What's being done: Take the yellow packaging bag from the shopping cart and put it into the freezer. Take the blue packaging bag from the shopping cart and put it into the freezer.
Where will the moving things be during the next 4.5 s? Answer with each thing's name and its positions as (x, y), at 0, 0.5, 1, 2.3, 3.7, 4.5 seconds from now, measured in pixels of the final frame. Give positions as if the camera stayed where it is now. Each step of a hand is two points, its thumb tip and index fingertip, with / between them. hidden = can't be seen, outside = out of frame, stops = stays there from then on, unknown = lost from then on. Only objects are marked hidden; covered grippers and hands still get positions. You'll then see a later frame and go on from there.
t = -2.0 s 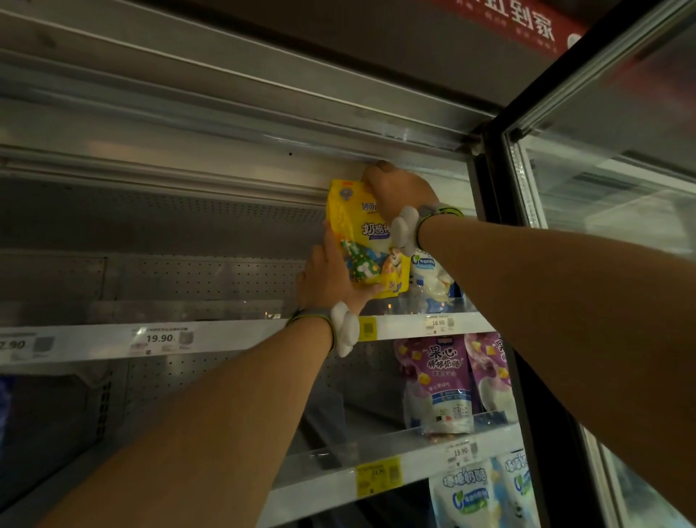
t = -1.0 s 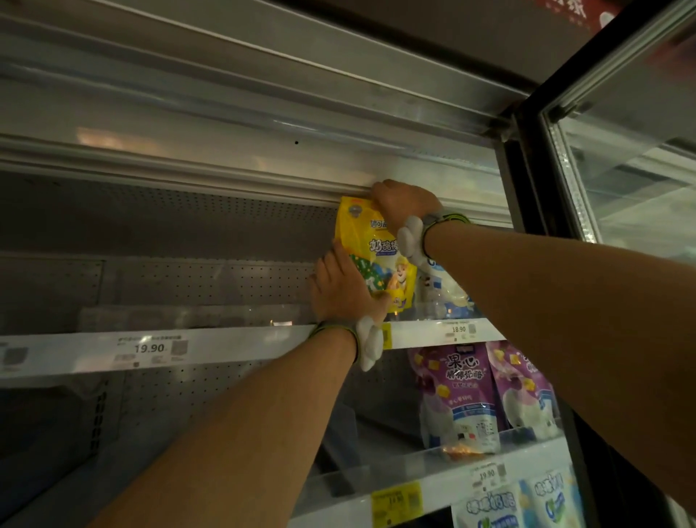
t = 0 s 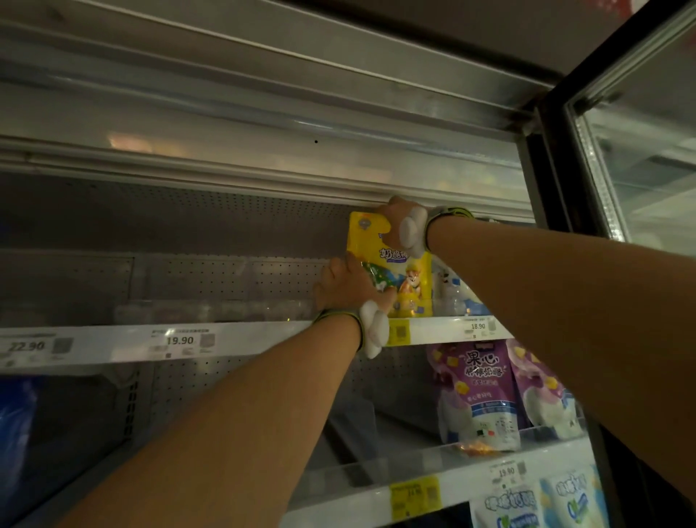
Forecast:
left hand: (393, 285)/(347, 250) (370, 279)/(317, 243) (333, 294)/(279, 256) outside unknown
right hand: (385, 232)/(384, 210) (387, 226)/(380, 192) (360, 255)/(357, 235) outside unknown

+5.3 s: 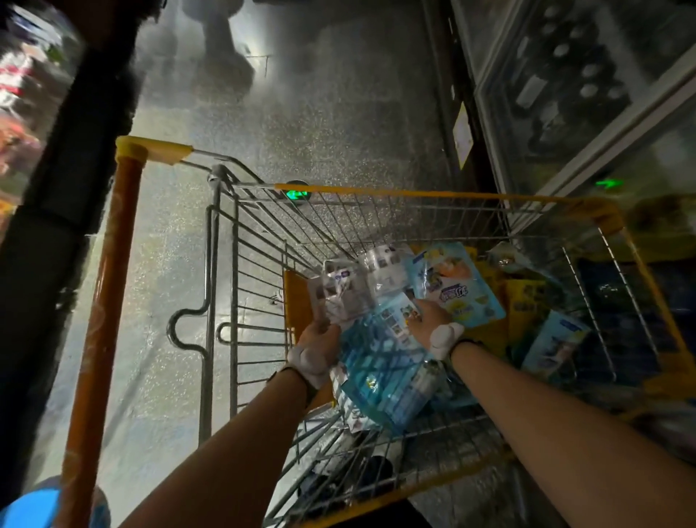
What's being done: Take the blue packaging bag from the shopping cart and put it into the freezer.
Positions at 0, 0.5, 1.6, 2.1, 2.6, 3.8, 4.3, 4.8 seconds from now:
light blue snack pouch: (454, 285) (454, 285) (454, 285) (451, 288) (451, 267) (395, 306) (428, 342) (479, 347)
light blue snack pouch: (381, 343) (377, 347) (387, 301) (365, 301) (364, 302) (363, 274) hidden hidden
left hand: (339, 326)/(337, 325) (337, 326)/(333, 330) (383, 281)/(372, 301) (363, 281)/(354, 304) (360, 281)/(354, 304) (384, 285)/(379, 313) (422, 288)/(408, 310) (501, 324)/(472, 298)
right hand: (409, 315)/(409, 300) (404, 306)/(408, 318) (428, 310)/(425, 312) (458, 312)/(463, 316) (470, 277)/(489, 262) (376, 319)/(378, 288) (435, 318)/(436, 322) (518, 311)/(510, 301)

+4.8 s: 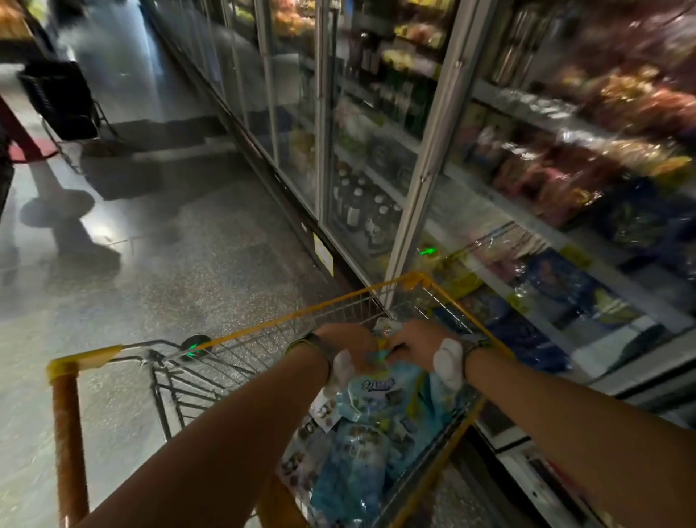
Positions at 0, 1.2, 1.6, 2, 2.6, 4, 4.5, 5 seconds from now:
light blue snack pouch: (381, 390) (549, 285) outside outside outside hidden hidden hidden
left hand: (382, 368)/(364, 362) (630, 226)/(593, 212) outside outside unknown
right hand: (388, 356)/(383, 353) (639, 208)/(634, 188) outside outside unknown

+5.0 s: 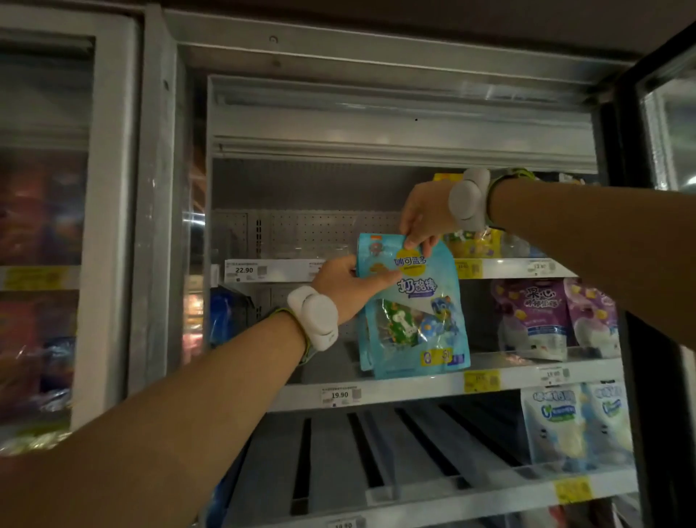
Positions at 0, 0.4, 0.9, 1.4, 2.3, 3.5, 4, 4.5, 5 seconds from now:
light blue snack pouch: (413, 306) (423, 273) (432, 219) (433, 193) (415, 190) (399, 211) stops
light blue snack pouch: (364, 343) (380, 316) hidden hidden hidden hidden hidden hidden hidden
left hand: (398, 276)/(392, 273) (436, 277)/(412, 245) (450, 256)/(376, 192) (455, 232)/(383, 161) (420, 229)/(374, 168) (406, 224)/(363, 192) (393, 224)/(366, 210) (381, 223)/(369, 217) (362, 208)/(330, 191)
right hand: (407, 246)/(408, 244) (420, 221)/(421, 215) (426, 162)/(420, 152) (437, 132)/(432, 131) (431, 144)/(425, 135) (409, 163)/(404, 159) (403, 172)/(398, 173) (391, 196)/(393, 171) (393, 188)/(395, 168)

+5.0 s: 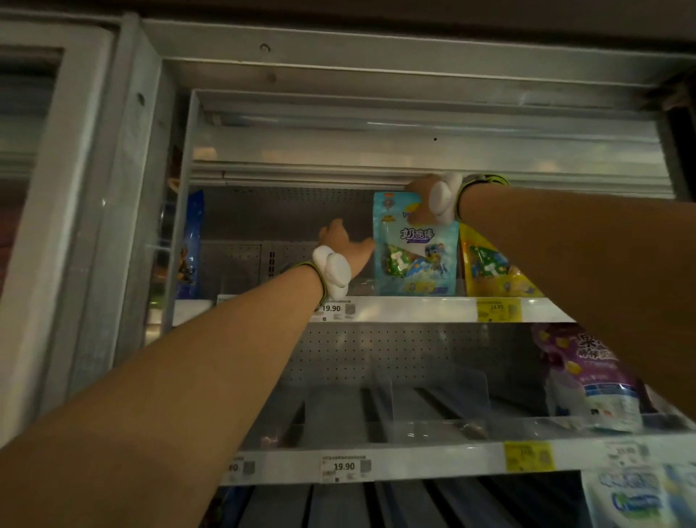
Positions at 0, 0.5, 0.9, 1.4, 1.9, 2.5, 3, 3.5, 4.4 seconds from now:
left hand: (373, 237)/(339, 220) (364, 241)/(330, 223) (362, 249)/(344, 231) (378, 238)/(376, 235) (378, 239)/(380, 242) (379, 239)/(381, 237) (380, 244)/(382, 243) (361, 311)/(358, 304) outside
right hand: (410, 215)/(412, 193) (413, 217)/(413, 183) (412, 233)/(419, 188) (427, 240)/(438, 204) (434, 241)/(444, 216) (430, 243)/(443, 217) (433, 251)/(447, 224) (420, 335)/(425, 311) outside

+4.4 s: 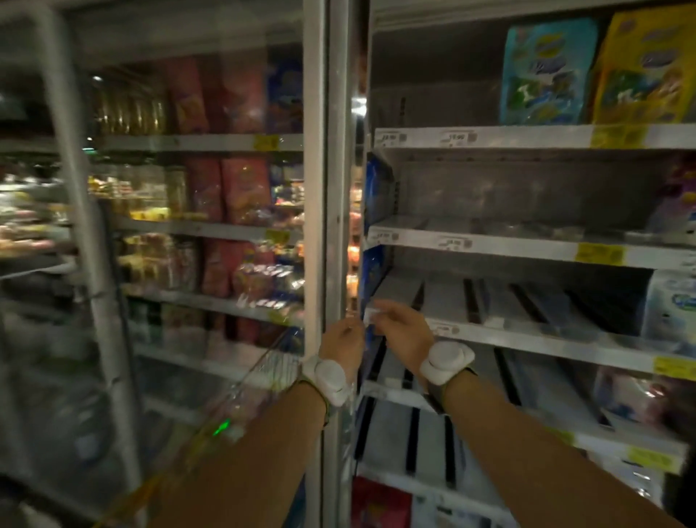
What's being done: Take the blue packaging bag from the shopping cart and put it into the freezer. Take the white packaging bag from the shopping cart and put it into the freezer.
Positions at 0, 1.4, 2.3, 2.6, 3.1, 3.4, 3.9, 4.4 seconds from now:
left hand: (363, 325)/(374, 333) outside outside outside outside outside outside outside
right hand: (377, 313)/(373, 304) outside outside outside outside outside outside outside

